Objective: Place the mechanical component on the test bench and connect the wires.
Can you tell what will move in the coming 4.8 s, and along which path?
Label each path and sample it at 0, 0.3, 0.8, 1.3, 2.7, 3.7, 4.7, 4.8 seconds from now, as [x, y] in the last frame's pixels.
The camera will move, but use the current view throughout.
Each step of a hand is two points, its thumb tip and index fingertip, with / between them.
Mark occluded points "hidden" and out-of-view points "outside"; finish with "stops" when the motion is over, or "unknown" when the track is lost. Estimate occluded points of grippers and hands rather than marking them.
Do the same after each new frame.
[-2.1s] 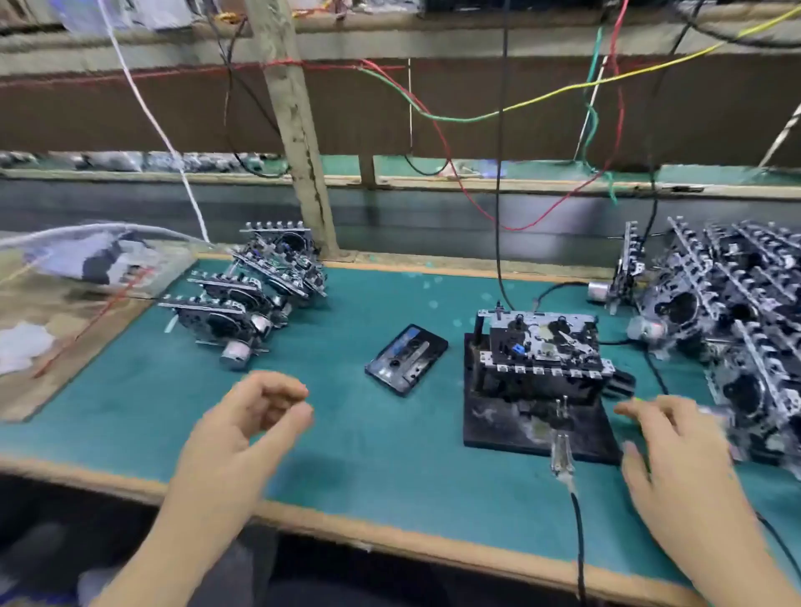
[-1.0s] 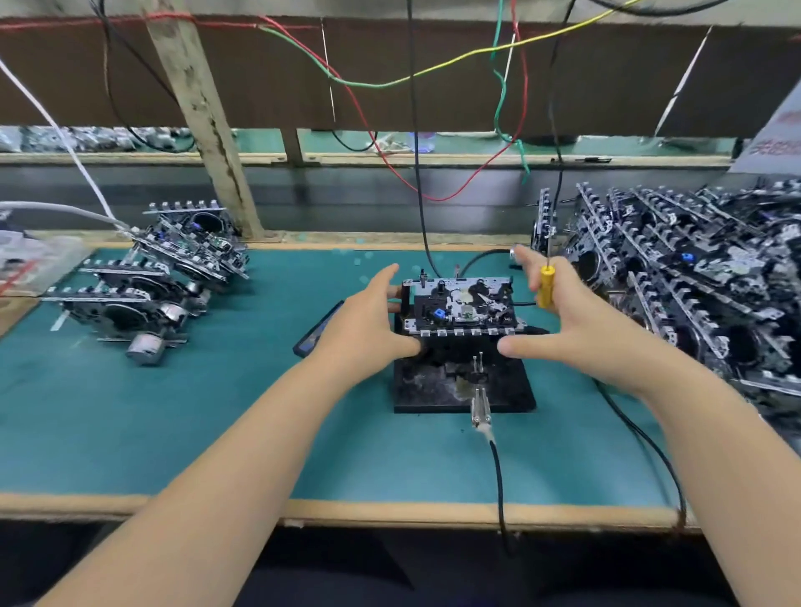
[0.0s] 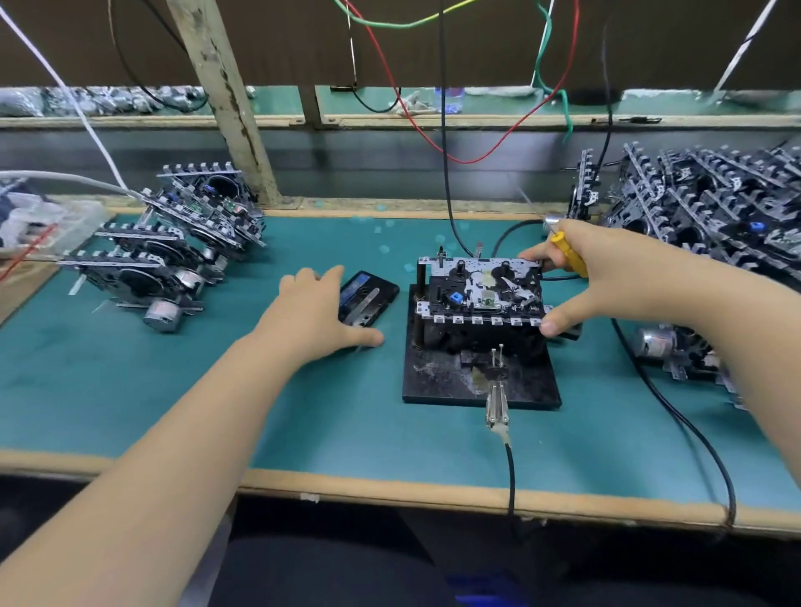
yellow-handled screwdriver: [562, 245] [563, 244] [580, 241] [577, 252] [594, 261] [595, 291] [593, 302] [594, 303]
black cassette tape: [362, 304] [429, 218] [495, 266] [489, 267] [483, 260] stops
metal test clip with black cable: [498, 405] [498, 405] [498, 405] [498, 405] [501, 318] [499, 337] stops
left hand: [382, 335]/[337, 268] [425, 263]/[421, 229] [480, 281]/[486, 274] [455, 317]/[483, 272] [506, 347]/[477, 240] [488, 345]/[486, 280] [493, 341]/[487, 283] [493, 336]/[483, 281]
right hand: [534, 339]/[560, 272] [535, 341]/[564, 274] [519, 253]/[547, 255] [511, 258]/[555, 260] [570, 272]/[546, 263] [549, 293]/[565, 281] [528, 329]/[579, 297] [531, 330]/[580, 298]

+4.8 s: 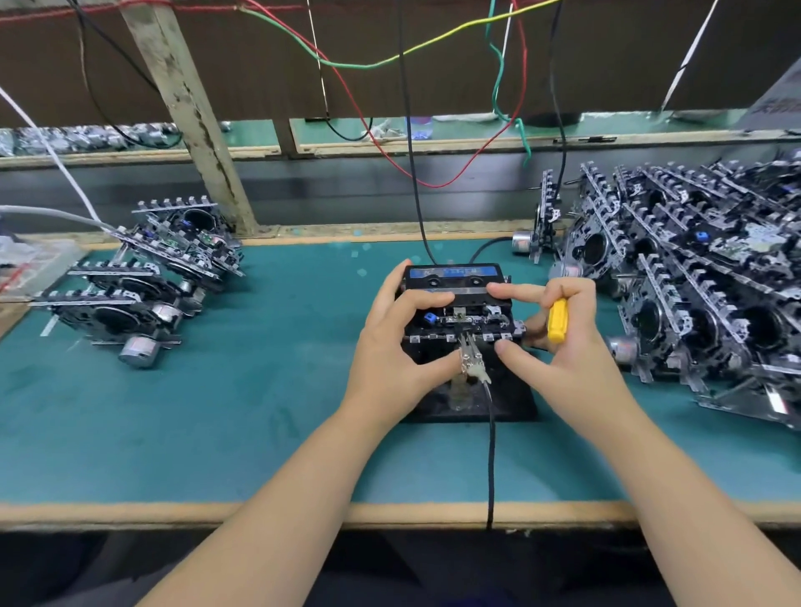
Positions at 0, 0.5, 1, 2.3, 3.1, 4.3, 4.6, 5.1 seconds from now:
yellow-handled screwdriver: [558, 315] [555, 319] [556, 322] [559, 324] [555, 330] [494, 237] stops
metal test clip with black cable: [472, 359] [475, 414] [475, 414] [474, 365] [467, 351] [474, 362] stops
left hand: [467, 352]/[455, 300] [444, 373]/[459, 318] [456, 363]/[455, 324] [468, 366]/[457, 306] [474, 349]/[463, 282] [462, 368]/[459, 306] stops
right hand: [503, 344]/[545, 312] [501, 346]/[542, 315] [504, 346]/[544, 319] [509, 348]/[547, 321] [513, 355]/[528, 329] [468, 253]/[488, 238] [472, 243]/[491, 234] [472, 243]/[493, 238]

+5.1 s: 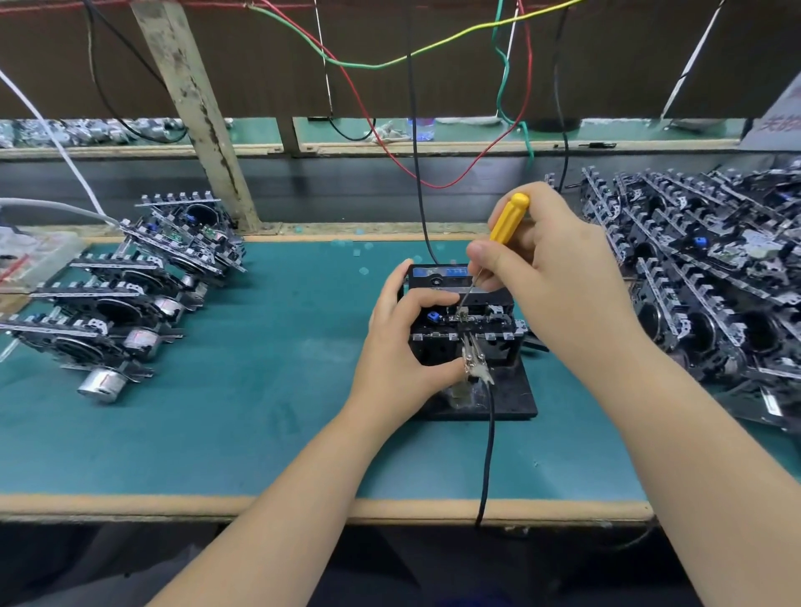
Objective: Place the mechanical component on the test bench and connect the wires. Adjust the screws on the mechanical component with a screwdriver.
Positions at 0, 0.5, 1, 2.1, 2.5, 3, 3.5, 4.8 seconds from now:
yellow-handled screwdriver: [499, 234] [498, 233] [482, 233] [513, 211] [538, 300] [536, 302] [534, 300] [473, 312]
black cassette tape: [456, 283] [456, 283] [456, 283] [456, 283] [456, 283] [456, 283] [456, 283] [346, 302]
metal test clip with black cable: [474, 359] [474, 359] [474, 360] [468, 355] [464, 365] [463, 364] [466, 360] [470, 416]
left hand: [465, 368]/[461, 303] [464, 368]/[461, 303] [465, 368]/[461, 305] [475, 354]/[454, 284] [466, 368]/[457, 299] [478, 372]/[463, 301] [484, 379]/[467, 306] [372, 321]/[339, 306]
right hand: [476, 242]/[497, 238] [473, 241]/[496, 236] [484, 214]/[465, 191] [487, 211]/[484, 187] [506, 309]/[501, 290] [498, 340]/[509, 290] [494, 335]/[509, 292] [495, 339]/[480, 308]

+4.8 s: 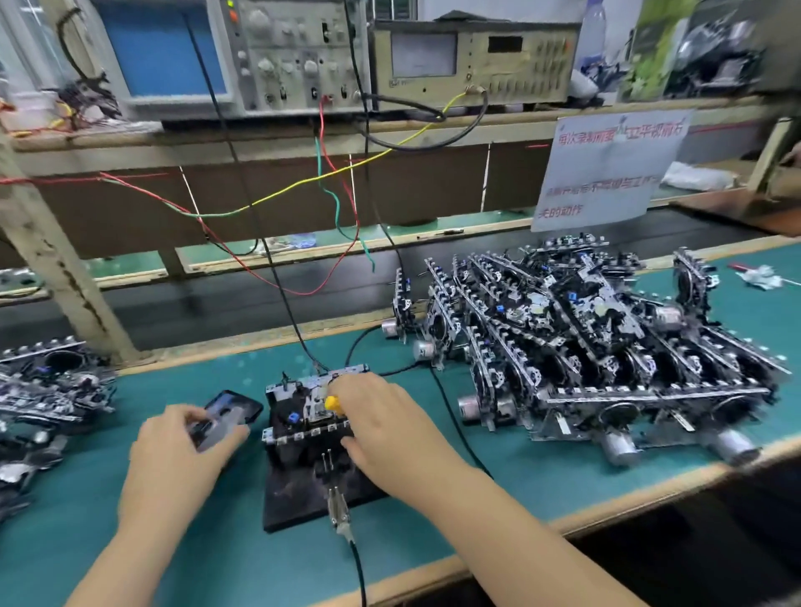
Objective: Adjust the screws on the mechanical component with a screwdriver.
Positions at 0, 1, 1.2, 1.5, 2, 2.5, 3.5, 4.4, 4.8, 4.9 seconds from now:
yellow-handled screwdriver: [332, 404] [614, 246] [766, 190] outside outside [631, 240] [209, 387] [321, 350] [332, 358] [346, 351]
black cassette tape: [223, 419] [217, 471] stops
cassette deck mechanism: [313, 408] [541, 281] [669, 216] outside [779, 348] outside hidden hidden hidden hidden
cassette deck mechanism: hidden hidden hidden hidden hidden hidden outside [270, 406] [298, 408] [307, 407]
left hand: [249, 432]/[215, 424] [578, 309]/[507, 235] [693, 215]/[637, 175] unknown
right hand: [355, 423]/[336, 400] [521, 282]/[584, 260] [643, 216]/[726, 198] [778, 181]/outside [793, 325]/outside [625, 252]/[632, 250] [187, 415]/[205, 406] [313, 440]/[323, 368] [331, 445]/[330, 374] [348, 440]/[338, 363]

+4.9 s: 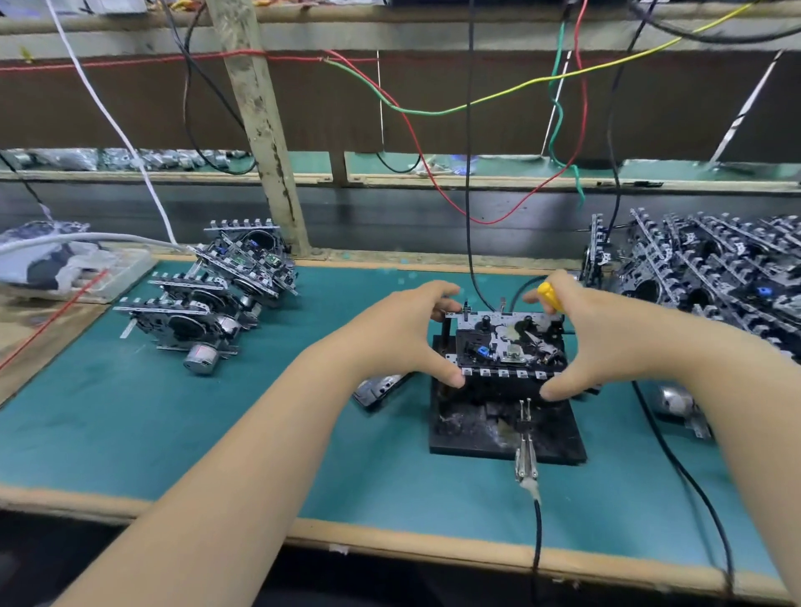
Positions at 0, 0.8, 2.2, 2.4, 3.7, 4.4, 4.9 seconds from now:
yellow-handled screwdriver: [549, 297] [582, 301] [592, 322] [593, 322] [652, 254] [608, 350] [610, 355]
black cassette tape: [380, 388] [496, 298] [507, 322] stops
cassette deck mechanism: [506, 347] [511, 348] [521, 364] stops
metal test clip with black cable: [526, 459] [526, 459] [528, 420] [525, 401] [521, 404] [536, 403] [535, 403]
left hand: [458, 382]/[455, 287] [489, 328]/[501, 296] [525, 414]/[511, 340] [517, 404]/[512, 341] [512, 400]/[504, 336] [534, 413]/[519, 341] [527, 411]/[522, 346]
right hand: [533, 394]/[530, 307] [558, 391]/[575, 320] [537, 314]/[568, 313] [536, 315]/[563, 313] [617, 255]/[601, 271] [565, 355]/[568, 332] [554, 380]/[568, 339]

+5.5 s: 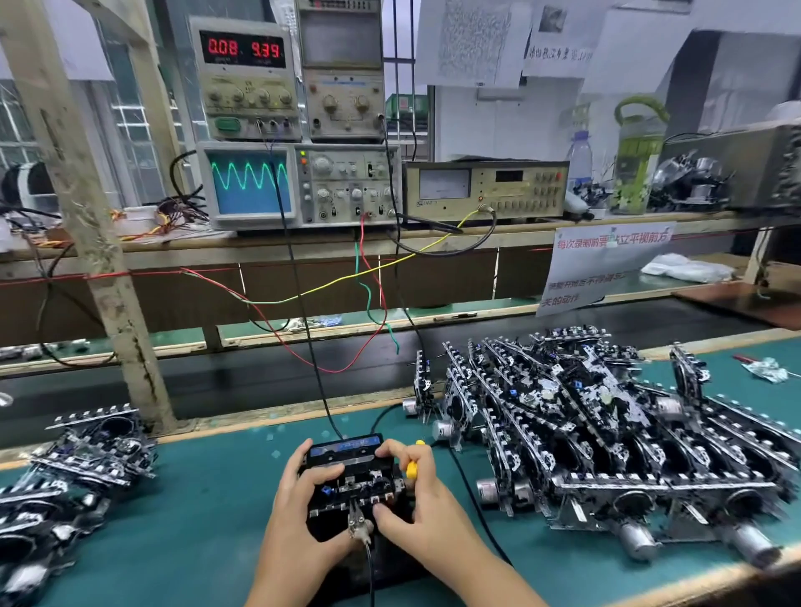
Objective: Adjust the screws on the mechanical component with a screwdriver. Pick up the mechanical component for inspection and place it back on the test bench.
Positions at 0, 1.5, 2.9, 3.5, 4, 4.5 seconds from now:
yellow-handled screwdriver: [413, 467] [455, 418] [409, 443] [405, 438] [470, 423] [445, 453]
cassette deck mechanism: [353, 493] [337, 414] [289, 489] [282, 485] [285, 427] [367, 474]
metal test clip with black cable: [359, 523] [361, 583] stops
left hand: [375, 532]/[352, 474] [367, 419]/[347, 379] [292, 464]/[293, 409] [283, 462]/[285, 406] [311, 446]/[286, 377] [395, 505]/[382, 419]
right hand: [374, 507]/[387, 457] [465, 409]/[455, 414] [422, 418]/[417, 439] [416, 426]/[414, 435] [469, 407]/[472, 420] [416, 468]/[413, 451]

